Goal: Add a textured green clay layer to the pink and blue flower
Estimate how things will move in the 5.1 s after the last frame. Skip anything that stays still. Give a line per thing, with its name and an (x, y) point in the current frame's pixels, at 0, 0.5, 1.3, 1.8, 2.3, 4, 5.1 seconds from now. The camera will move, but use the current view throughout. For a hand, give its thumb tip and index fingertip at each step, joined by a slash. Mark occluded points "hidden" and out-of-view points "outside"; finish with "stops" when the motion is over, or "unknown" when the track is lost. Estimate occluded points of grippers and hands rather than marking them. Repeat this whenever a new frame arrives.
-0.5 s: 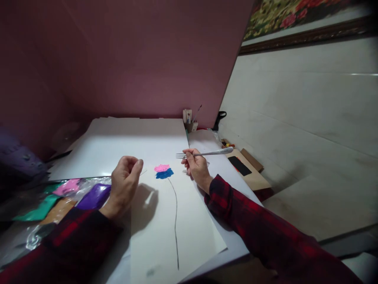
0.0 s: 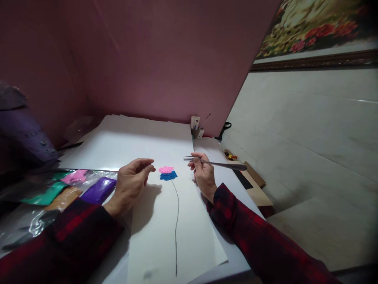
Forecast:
metal fork: (213, 163) (211, 164) (209, 164) (206, 165) (211, 180) hidden (142, 173)
left hand: (155, 165)/(154, 162) (159, 171)/(160, 171) (161, 198)/(171, 207) (164, 197)/(172, 203) (151, 167)/(155, 164) unknown
right hand: (196, 157)/(192, 155) (193, 158)/(189, 157) (191, 161)/(188, 160) (188, 163)/(185, 162) (186, 167)/(180, 165) (182, 164)/(179, 172) (181, 166)/(179, 173)

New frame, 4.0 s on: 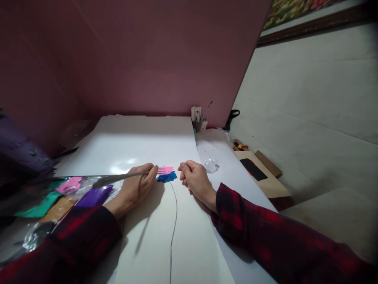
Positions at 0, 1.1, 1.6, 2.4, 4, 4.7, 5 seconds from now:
metal fork: hidden (136, 177) (137, 178) (137, 178) hidden (128, 179) (129, 180)
right hand: (181, 163)/(179, 172) (180, 165)/(178, 173) (180, 165)/(178, 173) (180, 165)/(178, 173) (181, 166)/(179, 174) (181, 166)/(178, 174) (172, 175)/(170, 176)

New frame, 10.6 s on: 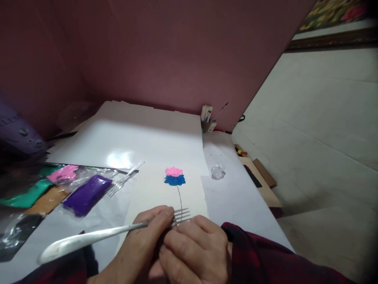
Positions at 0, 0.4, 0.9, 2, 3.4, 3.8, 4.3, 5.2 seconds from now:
metal fork: hidden (122, 183) (133, 182) (135, 182) (135, 184) (137, 184) (138, 184) (135, 193)
right hand: (163, 254)/(161, 256) (201, 169)/(195, 193) (197, 169)/(192, 191) stops

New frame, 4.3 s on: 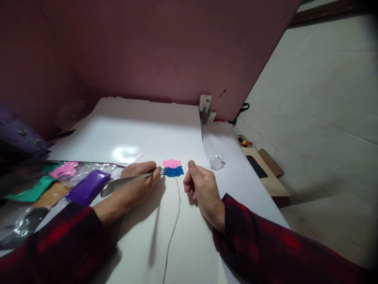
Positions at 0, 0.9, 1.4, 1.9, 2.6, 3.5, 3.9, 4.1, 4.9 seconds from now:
metal fork: (135, 177) (132, 185) (132, 186) (127, 189) (116, 194) (171, 205) (201, 219) (204, 198) (209, 159)
left hand: (159, 168)/(151, 180) (161, 171)/(151, 184) (159, 170)/(151, 183) (155, 168)/(146, 182) (156, 166)/(146, 182) (167, 187)/(162, 181) (162, 192)/(169, 191) (162, 192)/(172, 192) (156, 172)/(160, 171)
right hand: (190, 160)/(188, 183) (190, 160)/(188, 182) (190, 160)/(188, 182) (191, 160)/(188, 183) (191, 160)/(193, 170) (170, 230)/(164, 219) (172, 206)/(172, 201) (177, 194)/(173, 195) (195, 161)/(193, 170)

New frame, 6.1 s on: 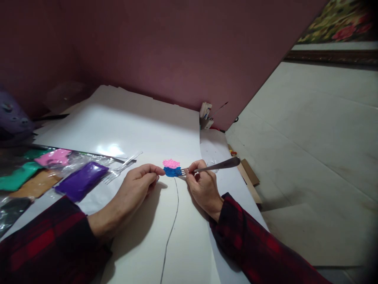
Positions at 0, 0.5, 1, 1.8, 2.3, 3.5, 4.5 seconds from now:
metal fork: (208, 168) (208, 168) (208, 168) (234, 169) (240, 151) (204, 161) (205, 157)
left hand: (157, 175)/(164, 175) (159, 175)/(164, 175) (158, 176)/(164, 176) (159, 171)/(162, 171) (157, 166)/(154, 163) (158, 165)/(156, 166) (163, 167)/(158, 167)
right hand: (190, 173)/(189, 174) (188, 173)/(189, 174) (190, 173)/(190, 174) (205, 161)/(206, 158) (222, 150)/(218, 156) (206, 162)/(209, 166) (200, 165)/(195, 163)

